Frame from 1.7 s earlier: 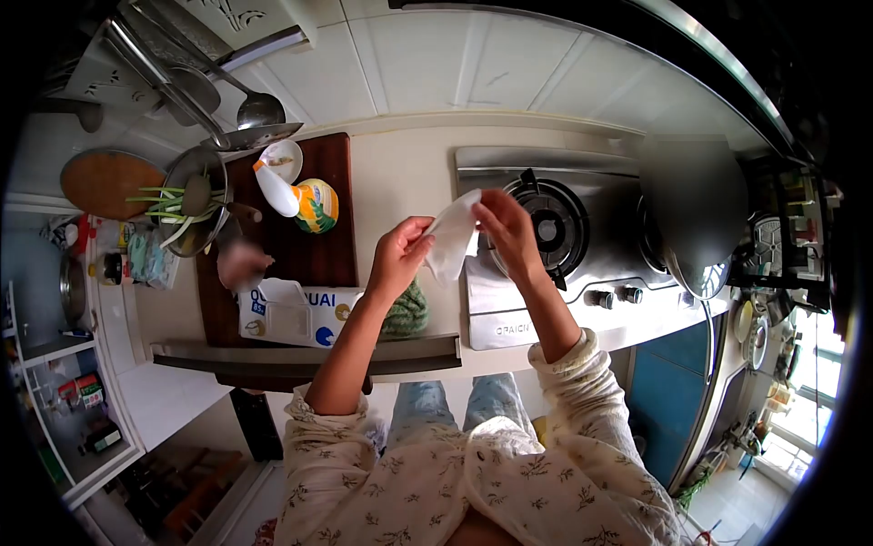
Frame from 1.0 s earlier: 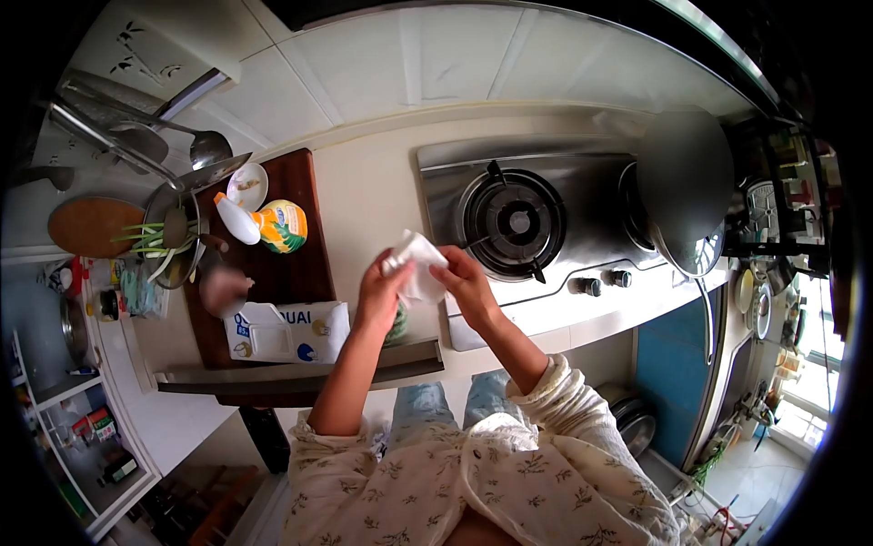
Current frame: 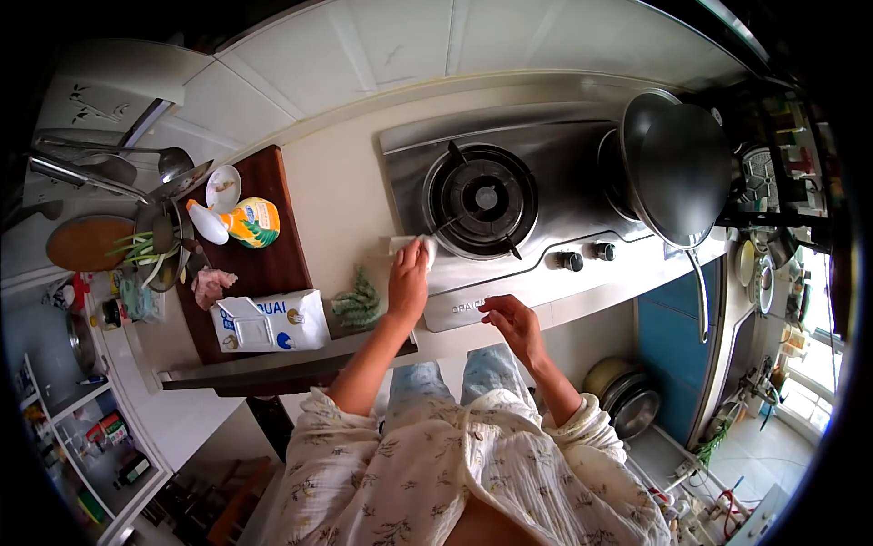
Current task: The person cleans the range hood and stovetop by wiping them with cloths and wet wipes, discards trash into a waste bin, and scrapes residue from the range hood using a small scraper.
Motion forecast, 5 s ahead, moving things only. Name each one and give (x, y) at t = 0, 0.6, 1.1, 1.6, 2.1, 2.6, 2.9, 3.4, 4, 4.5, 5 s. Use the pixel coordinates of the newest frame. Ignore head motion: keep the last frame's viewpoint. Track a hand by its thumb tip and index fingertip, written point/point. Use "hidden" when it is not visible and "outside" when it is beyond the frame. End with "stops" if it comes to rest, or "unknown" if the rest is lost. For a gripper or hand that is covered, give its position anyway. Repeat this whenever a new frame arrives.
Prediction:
white wet wipe: (413, 247) (527, 264) (555, 244) (575, 230) (595, 235) (589, 270) (590, 248) (536, 273) (588, 238) (562, 261) (564, 280)
left hand: (424, 264)/(426, 245) (527, 279)/(534, 258) (563, 268)/(567, 254) (577, 247)/(584, 238) (591, 244)/(594, 243) (590, 290)/(588, 269) (596, 275)/(601, 253) (533, 300)/(543, 280) (574, 251)/(595, 249) (552, 277)/(569, 256) (553, 284)/(552, 264)
right hand: (493, 313)/(488, 304) (547, 326)/(544, 319) (577, 326)/(573, 319) (579, 323)/(577, 316) (586, 326)/(586, 320) (582, 328)/(582, 321) (586, 328)/(586, 322) (583, 326)/(583, 320) (579, 324)/(578, 317) (582, 320)/(583, 313) (600, 295)/(598, 281)

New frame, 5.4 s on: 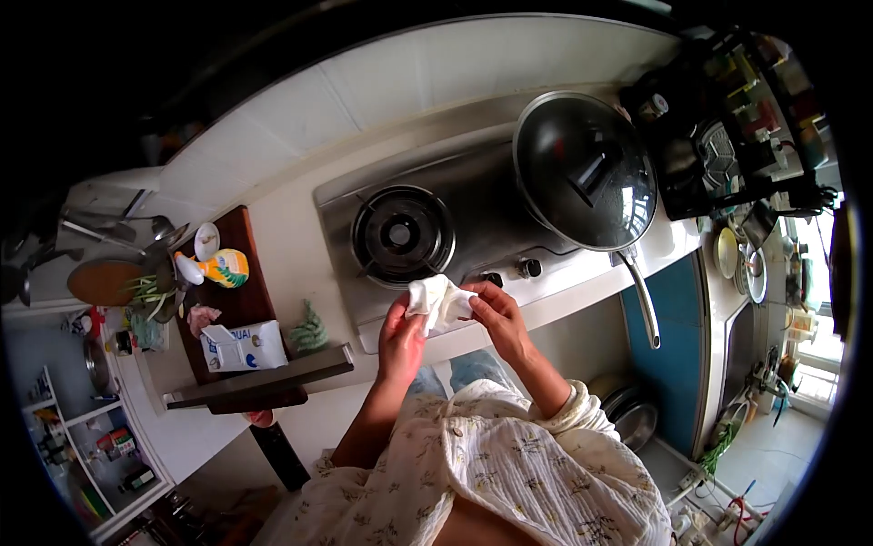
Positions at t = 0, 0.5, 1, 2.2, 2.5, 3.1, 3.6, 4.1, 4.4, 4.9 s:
white wet wipe: (438, 302) (380, 269) (282, 98) (227, 122) (215, 128) (191, 152) (182, 161) (183, 160) (187, 168) (172, 210)
left hand: (421, 316)/(420, 288) (349, 331)/(335, 299) (313, 331)/(302, 309) (318, 355)/(308, 340) (312, 368)/(304, 352) (284, 381)/(282, 365) (266, 397)/(264, 382) (276, 393)/(275, 379) (271, 391)/(271, 376) (268, 375)/(269, 361)
right hand: (473, 300)/(463, 289) (394, 267)/(392, 255) (291, 89)/(289, 85) (298, 47)/(289, 42) (217, 90)/(215, 83) (191, 144)/(189, 138) (186, 162)/(181, 158) (187, 158)/(184, 154) (196, 171)/(191, 167) (179, 202)/(178, 197)

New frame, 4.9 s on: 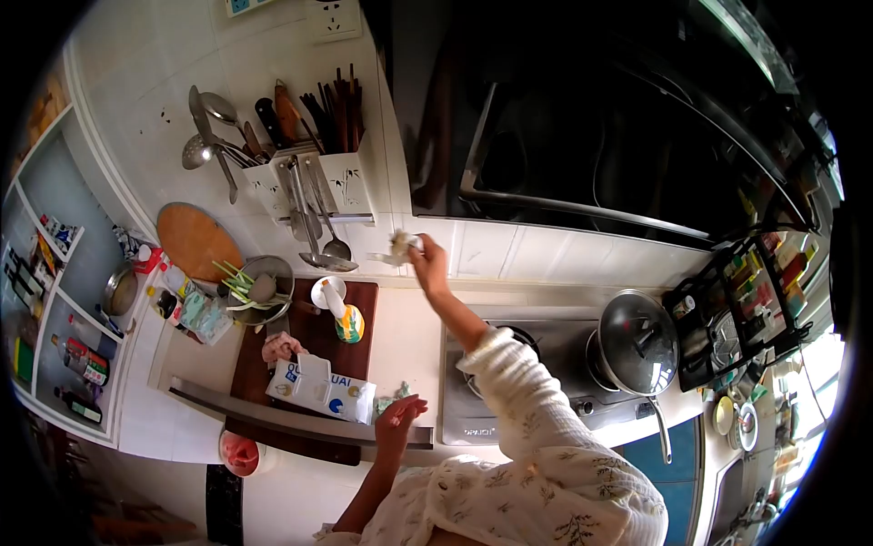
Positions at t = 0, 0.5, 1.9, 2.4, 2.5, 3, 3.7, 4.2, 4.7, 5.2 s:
white wet wipe: (400, 248) (472, 232) (519, 231) (506, 234) (495, 231) (438, 228) (390, 273) (429, 310) (496, 309) (633, 239)
left hand: (414, 408)/(418, 398) (388, 401)/(391, 392) (376, 391)/(380, 382) (378, 393)/(381, 384) unknown
right hand: (411, 247)/(411, 244) (477, 237)/(477, 222) (524, 236)/(523, 218) (509, 241)/(507, 222) (497, 241)/(494, 223) (443, 234)/(436, 218) (406, 259)/(395, 251) (443, 296)/(433, 289) (501, 301)/(501, 291) (633, 244)/(639, 234)

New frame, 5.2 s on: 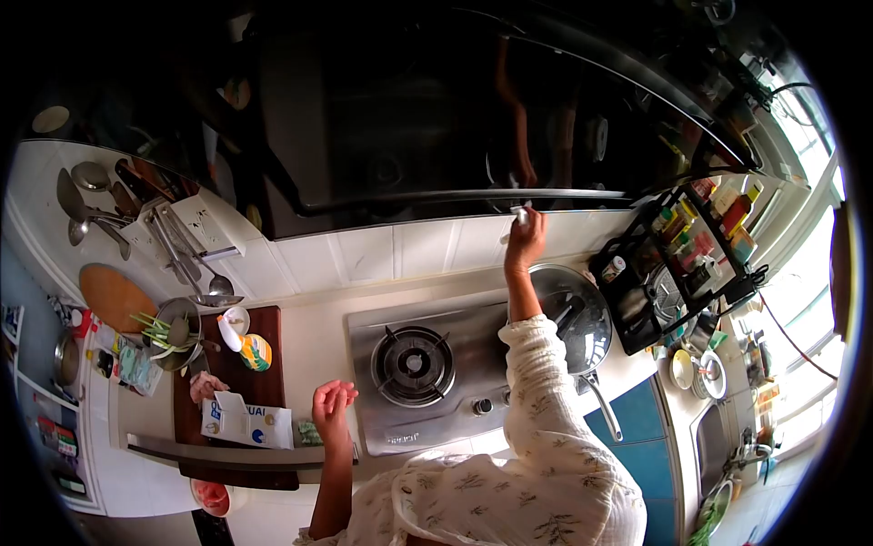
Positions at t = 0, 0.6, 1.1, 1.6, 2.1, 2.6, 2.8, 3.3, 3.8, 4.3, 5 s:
white wet wipe: (520, 216) (514, 217) (486, 223) (372, 234) (526, 219) (534, 220) (570, 217) (590, 216) (632, 214) (630, 214) (656, 291)
left hand: (342, 390)/(338, 384) (330, 400)/(327, 395) (340, 401)/(338, 394) (336, 407)/(335, 402) (397, 397)/(395, 390) (458, 388)/(455, 381) (469, 388)/(466, 382) (503, 375)/(500, 370) (521, 375)/(518, 371) (537, 380)/(534, 375) (584, 360)/(583, 351)
right hand: (521, 221)/(526, 209) (510, 218)/(516, 213) (485, 232)/(485, 218) (379, 246)/(375, 236) (529, 225)/(527, 220) (537, 234)/(535, 219) (572, 231)/(569, 219) (592, 226)/(591, 217) (631, 223)/(630, 212) (631, 221)/(629, 216) (668, 293)/(667, 280)

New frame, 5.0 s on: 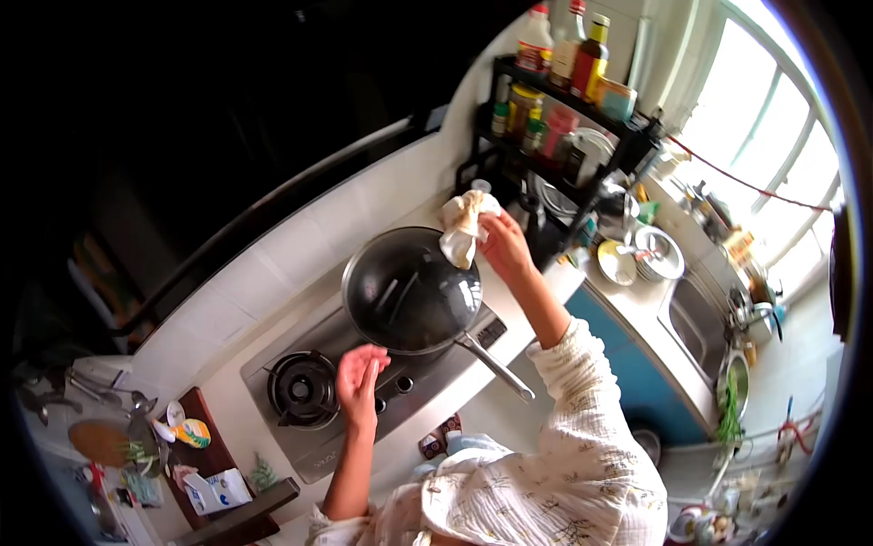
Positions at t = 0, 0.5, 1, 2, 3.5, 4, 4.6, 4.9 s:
white wet wipe: (465, 224) (562, 326) (641, 306) (640, 270) (556, 415) outside outside outside
left hand: (375, 359)/(372, 348) (551, 341)/(546, 319) (639, 308)/(635, 298) (639, 268)/(634, 262) (560, 421)/(544, 419) outside outside outside
right hand: (485, 218)/(478, 202) (577, 324)/(571, 312) (686, 300)/(684, 306) (662, 301)/(657, 304) (575, 388)/(571, 393) (437, 528)/(436, 529) outside (158, 529)/(157, 527)

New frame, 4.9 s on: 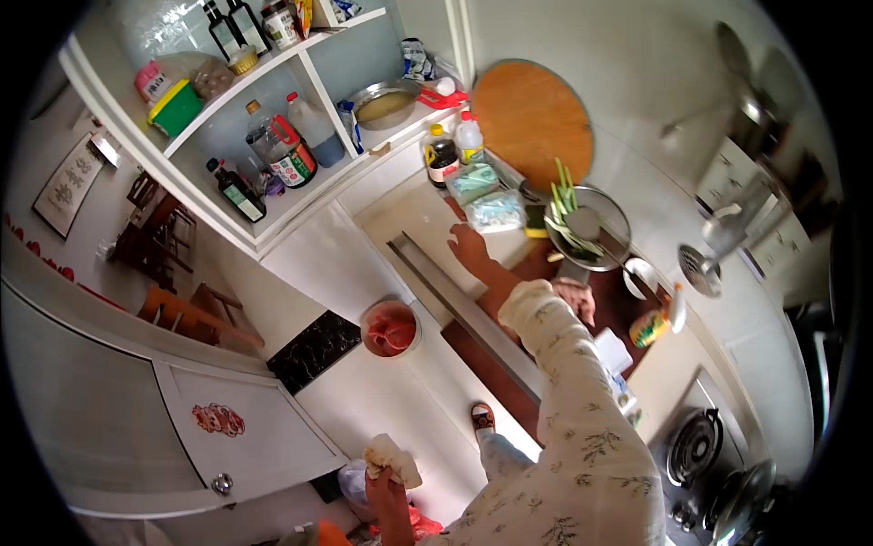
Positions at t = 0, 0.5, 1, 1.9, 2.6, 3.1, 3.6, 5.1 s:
white wet wipe: (391, 460) (380, 368) (450, 310) (788, 432) (800, 403) (799, 396) (797, 386) (788, 364)
small red-handled scraper: (454, 207) (443, 200) (538, 258) hidden hidden hidden (810, 403) (808, 370)
left hand: (391, 470)/(378, 455) (378, 374)/(369, 363) (436, 309)/(441, 292) (790, 429)/(794, 417) (803, 399)/(805, 386) (803, 394)/(804, 381) (797, 389)/(799, 378) (790, 361)/(791, 350)
right hand: (452, 240)/(454, 238) (448, 212)/(450, 210) (543, 282)/(537, 282) unknown

